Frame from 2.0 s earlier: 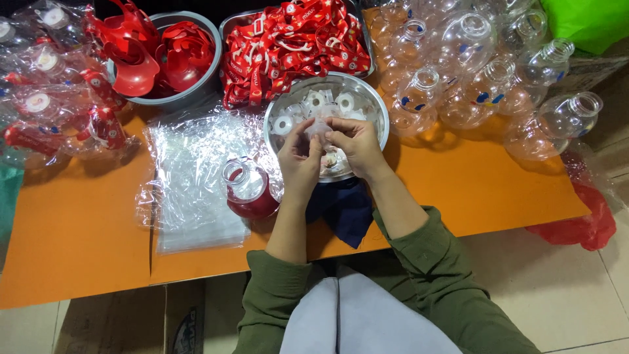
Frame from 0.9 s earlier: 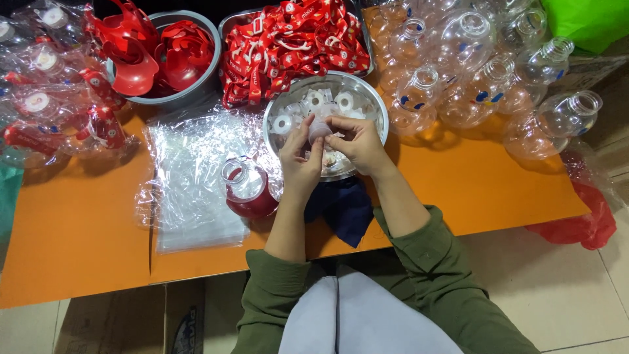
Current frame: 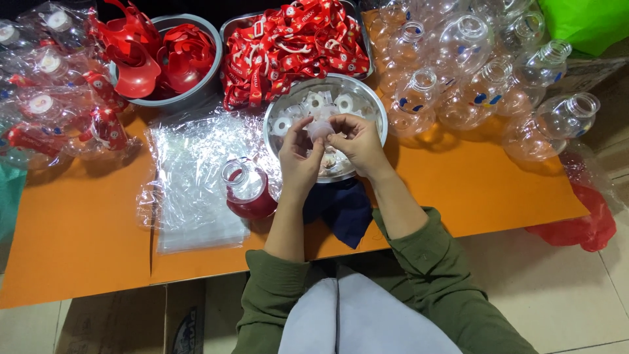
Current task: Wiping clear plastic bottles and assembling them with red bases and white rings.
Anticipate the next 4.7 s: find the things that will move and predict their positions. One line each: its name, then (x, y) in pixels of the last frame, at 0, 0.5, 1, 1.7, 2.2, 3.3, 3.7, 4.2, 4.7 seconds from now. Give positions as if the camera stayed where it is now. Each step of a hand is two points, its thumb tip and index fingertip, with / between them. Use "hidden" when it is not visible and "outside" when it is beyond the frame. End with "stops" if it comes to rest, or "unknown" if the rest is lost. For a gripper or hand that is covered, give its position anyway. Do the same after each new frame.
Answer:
left hand: (322, 139)/(310, 116) (315, 142)/(292, 113) (317, 143)/(307, 121) (317, 139)/(307, 121) (316, 141)/(309, 121) (315, 136)/(307, 120) (319, 137)/(316, 131) (312, 137)/(283, 114) (315, 136)/(295, 115)
right hand: (322, 137)/(324, 120) (319, 139)/(316, 116) (320, 140)/(319, 115) (320, 140)/(320, 115) (319, 146)/(316, 119) (315, 132)/(310, 118) (319, 129)/(312, 116) (316, 128)/(314, 129) (321, 130)/(316, 133)

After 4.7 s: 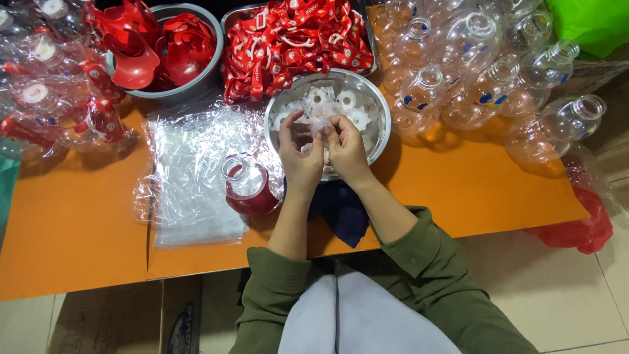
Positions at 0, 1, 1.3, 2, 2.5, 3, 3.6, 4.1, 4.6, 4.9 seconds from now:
left hand: (318, 133)/(299, 111) (316, 130)/(313, 112) (313, 128)/(305, 115) (320, 128)/(317, 126) (325, 129)/(320, 126) (319, 128)/(317, 128) (322, 131)/(310, 110) (321, 131)/(318, 127) (320, 130)/(318, 131) (322, 132)/(318, 136)
right hand: (325, 127)/(319, 130) (322, 126)/(319, 118) (321, 131)/(321, 105) (323, 127)/(321, 125) (326, 125)/(324, 125) (324, 127)/(322, 125) (329, 127)/(324, 106) (326, 130)/(324, 111) stops

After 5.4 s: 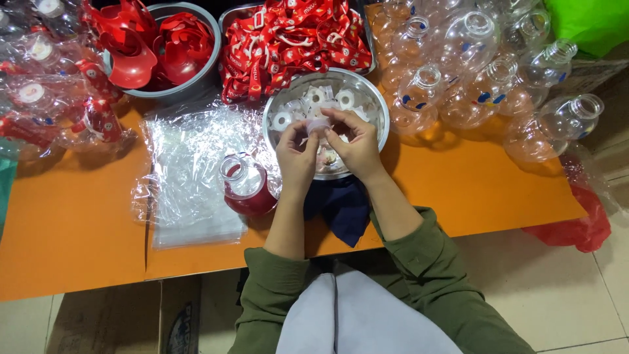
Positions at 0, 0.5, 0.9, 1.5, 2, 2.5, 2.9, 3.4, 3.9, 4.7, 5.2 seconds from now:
white translucent bottle cap: (317, 127) (318, 123) (330, 135) (333, 171) (297, 183) (220, 183) (231, 181) (228, 180) (237, 175) (238, 172) (239, 177)
left hand: (317, 129)/(314, 126) (315, 131)/(312, 124) (337, 154)/(310, 118) (339, 184)/(320, 152) (235, 200)/(215, 189) (260, 173)/(231, 160) (264, 179)/(229, 165) (267, 176)/(233, 164) stops
right hand: (322, 130)/(322, 109) (325, 129)/(322, 111) (329, 132)/(340, 131) (330, 191)/(341, 145) (295, 189)/(298, 155) (234, 190)/(205, 169) (235, 189)/(222, 165) (239, 211)/(212, 141) (240, 187)/(241, 163) (231, 190)/(250, 153) (250, 190)/(236, 161)

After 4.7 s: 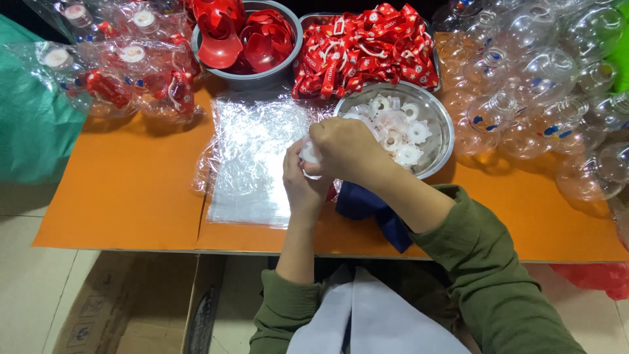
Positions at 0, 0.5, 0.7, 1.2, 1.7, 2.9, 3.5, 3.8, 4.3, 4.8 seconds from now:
white translucent bottle cap: (312, 152) (316, 155) (317, 153) (320, 155) (389, 133) stops
clear bottle with red base: (316, 170) (317, 172) (318, 169) (322, 173) (381, 155) stops
red patterned lanyard strap: hidden hidden hidden hidden hidden (391, 84) (403, 96) (392, 99) (401, 111) (424, 129)
left hand: (335, 162)/(309, 143) (339, 163)/(311, 143) (333, 162)/(310, 143) (338, 167)/(308, 140) (379, 188)/(367, 175) (391, 106)/(404, 97) (398, 95)/(399, 98) (389, 113)/(377, 99) (408, 123)/(401, 114) (439, 141)/(422, 148)
right hand: (298, 169)/(320, 139) (318, 171)/(311, 143) (313, 172)/(312, 142) (317, 181)/(322, 122) (424, 122)/(430, 102) (408, 115)/(400, 111) (413, 137)/(403, 136) (418, 100)/(409, 93) (384, 88)/(388, 78) (407, 62)/(405, 42)

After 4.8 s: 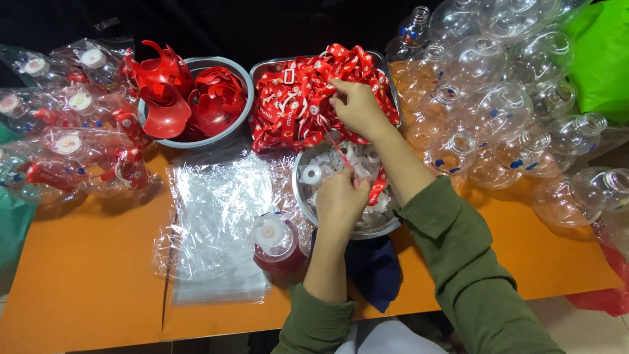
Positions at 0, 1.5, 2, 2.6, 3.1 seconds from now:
red patterned lanyard strap: (356, 171) (331, 158) (337, 155) (342, 171) (345, 203)
left hand: (372, 182)/(357, 191) (344, 199)/(336, 169) (356, 169)/(323, 153) (355, 186)/(337, 171) (359, 230)/(368, 216)
right hand: (331, 104)/(324, 84) (332, 140)/(334, 140) (344, 112)/(340, 114) (343, 135)/(340, 132) (294, 167)/(293, 123)

